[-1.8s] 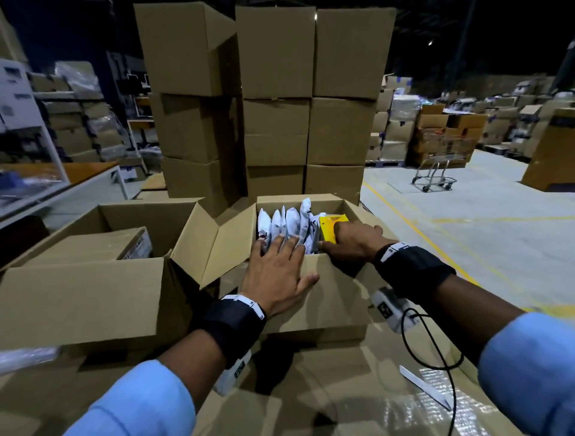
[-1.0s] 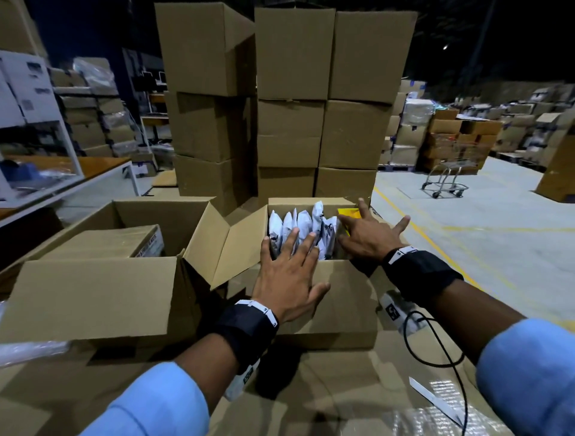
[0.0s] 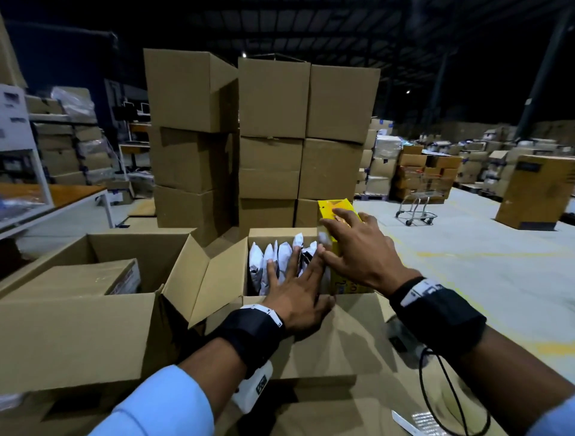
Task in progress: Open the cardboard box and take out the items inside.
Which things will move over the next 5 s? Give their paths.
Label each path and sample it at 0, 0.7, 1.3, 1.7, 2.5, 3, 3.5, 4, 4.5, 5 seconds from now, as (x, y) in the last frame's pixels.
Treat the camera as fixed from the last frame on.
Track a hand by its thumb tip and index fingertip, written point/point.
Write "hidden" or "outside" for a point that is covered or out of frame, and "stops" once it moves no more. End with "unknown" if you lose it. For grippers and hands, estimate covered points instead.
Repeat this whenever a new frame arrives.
yellow product box: (341, 247) (350, 203) (247, 185) (168, 196) (146, 244) (146, 265) (149, 268) stops
left hand: (331, 296)/(324, 248) (306, 294)/(290, 255) (207, 265)/(188, 228) (120, 277)/(109, 248) (109, 298)/(105, 264) (109, 304)/(114, 270) (114, 308)/(122, 283) (114, 310)/(127, 274) (113, 312)/(122, 280) (112, 316)/(119, 271)
right hand: (321, 248)/(323, 223) (341, 161)/(341, 141) (238, 129)/(246, 108) (140, 139)/(159, 121) (93, 245)/(112, 226) (102, 288)/(126, 292) (114, 286)/(133, 285) (123, 283)/(139, 277) (129, 282)/(141, 275) (125, 279)/(135, 279)

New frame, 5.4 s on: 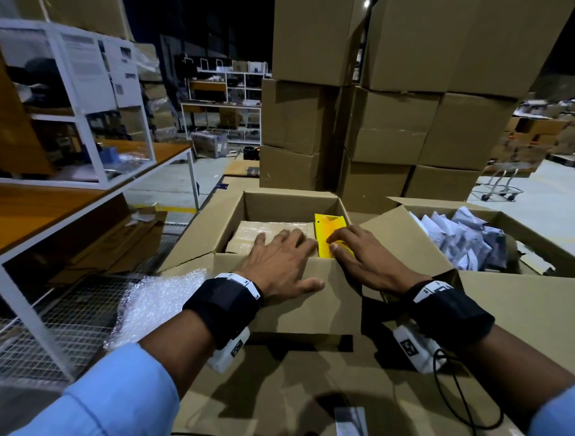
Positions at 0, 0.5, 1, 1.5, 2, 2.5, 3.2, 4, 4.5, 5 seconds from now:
white plastic packet: (471, 232) (471, 232) (471, 232) (471, 232) (471, 232) (471, 232) (484, 233) (469, 244) (469, 242) (480, 244)
left hand: (325, 281)/(315, 247) (326, 281)/(317, 240) (326, 271)/(319, 233) (334, 257)/(321, 229) (418, 249)/(401, 216) (528, 255)/(498, 232) (525, 256)/(503, 233) (482, 265)/(472, 239) (479, 258)/(467, 235) (499, 229)/(481, 227)
right hand: (332, 245)/(327, 242) (327, 247)/(321, 242) (327, 246)/(324, 238) (335, 250)/(334, 237) (416, 212)/(407, 202) (553, 220)/(539, 223) (514, 230)/(495, 223) (490, 238)/(483, 234) (500, 241)/(477, 200) (491, 230)/(479, 194)

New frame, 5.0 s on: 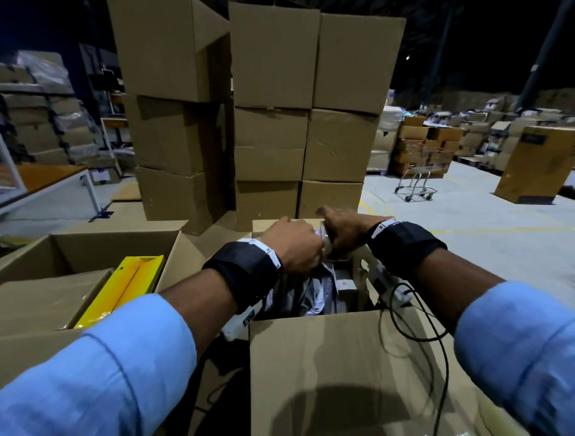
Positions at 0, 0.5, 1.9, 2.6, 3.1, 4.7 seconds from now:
brown tape roll: (323, 241) (323, 236) (296, 253) (292, 259) (295, 252) (298, 281)
white plastic packet: (323, 270) (314, 253) (317, 240) (322, 248) (298, 210) (316, 267)
left hand: (319, 258)/(309, 256) (288, 281)/(280, 251) (296, 280)/(289, 223) (297, 286)/(285, 228) (303, 280)/(290, 217) (308, 305)/(284, 252)
right hand: (328, 255)/(322, 215) (323, 248)/(314, 199) (305, 271)/(292, 220) (303, 255)/(304, 235) (316, 213)/(313, 197) (327, 249)/(329, 245)

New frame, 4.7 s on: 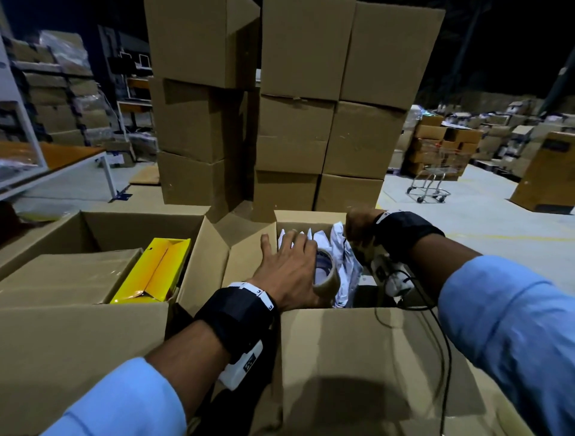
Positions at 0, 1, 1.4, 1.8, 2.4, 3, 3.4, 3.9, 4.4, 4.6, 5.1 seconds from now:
brown tape roll: (325, 273) (320, 278) (318, 278) (318, 271) (272, 230) (134, 264) (118, 282) (108, 309) (111, 303) (113, 295) (122, 277)
small white product box: hidden hidden hidden (362, 244) (335, 212) (190, 198) (154, 212) (161, 227) (166, 238) hidden hidden
left hand: (336, 297)/(312, 244) (329, 304)/(302, 253) (329, 302)/(300, 253) (333, 299)/(303, 252) (299, 261)/(254, 205) (151, 282)/(127, 239) (122, 309)/(118, 258) (107, 346)/(109, 276) (112, 338)/(112, 270) (114, 327)/(116, 265) (122, 300)/(124, 253)
right hand: (351, 244)/(353, 240) (344, 257)/(350, 248) (343, 266)/(347, 249) (369, 257)/(363, 235) (342, 209)/(339, 168) (196, 198)/(200, 153) (162, 215)/(150, 182) (169, 239)/(157, 218) (132, 234)/(154, 236) (133, 239)/(159, 250) (140, 238)/(171, 234)

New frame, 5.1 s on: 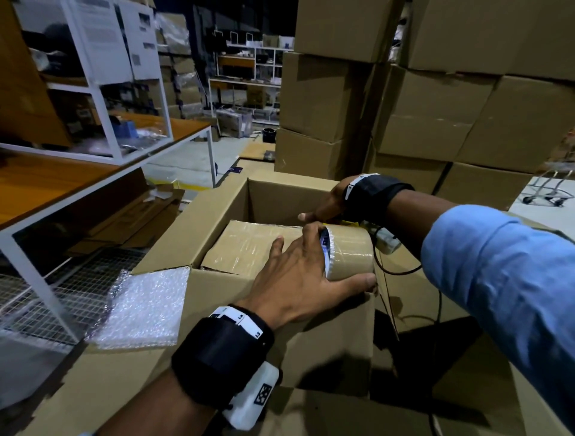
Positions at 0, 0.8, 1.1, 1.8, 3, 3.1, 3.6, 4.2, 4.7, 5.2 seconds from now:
brown tape roll: (347, 253) (339, 237) (309, 220) (309, 224) (338, 201) (342, 194) (349, 198) (351, 215) (349, 218) (342, 226)
left hand: (372, 278)/(331, 228) (364, 257)/(325, 222) (335, 235)/(296, 212) (335, 236)/(291, 217) (368, 203)/(316, 195) (374, 192)/(315, 189) (344, 195)/(309, 215) (340, 235)/(311, 222) (336, 228)/(310, 239) (301, 238)/(294, 241)
right hand: (314, 214)/(334, 213) (326, 213)/(334, 223) (344, 255)/(342, 252) (338, 299)/(347, 278) (361, 260)/(361, 190) (355, 246)/(355, 158) (355, 217)/(350, 173) (354, 230)/(351, 206) (353, 230)/(340, 200) (350, 229)/(330, 217)

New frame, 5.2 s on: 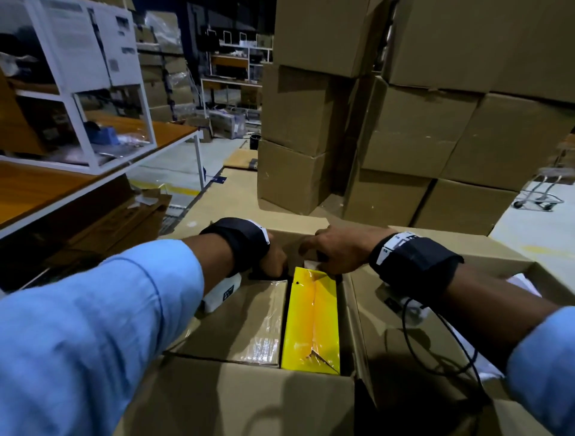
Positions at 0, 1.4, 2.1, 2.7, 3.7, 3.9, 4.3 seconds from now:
yellow product box: (312, 320) (312, 320) (312, 320) (312, 320) (321, 316) (318, 319) (299, 335)
left hand: (268, 273)/(262, 274) (290, 316)/(271, 283) (328, 417)/(307, 321) (365, 396)/(353, 347) (363, 381)/(346, 344) (339, 389)/(336, 346) (283, 410)/(297, 384)
right hand: (320, 265)/(300, 250) (324, 312)/(317, 288) (397, 372)/(392, 340) (459, 395)/(459, 378) (453, 371)/(445, 345) (428, 355)/(417, 319) (382, 336)/(369, 285)

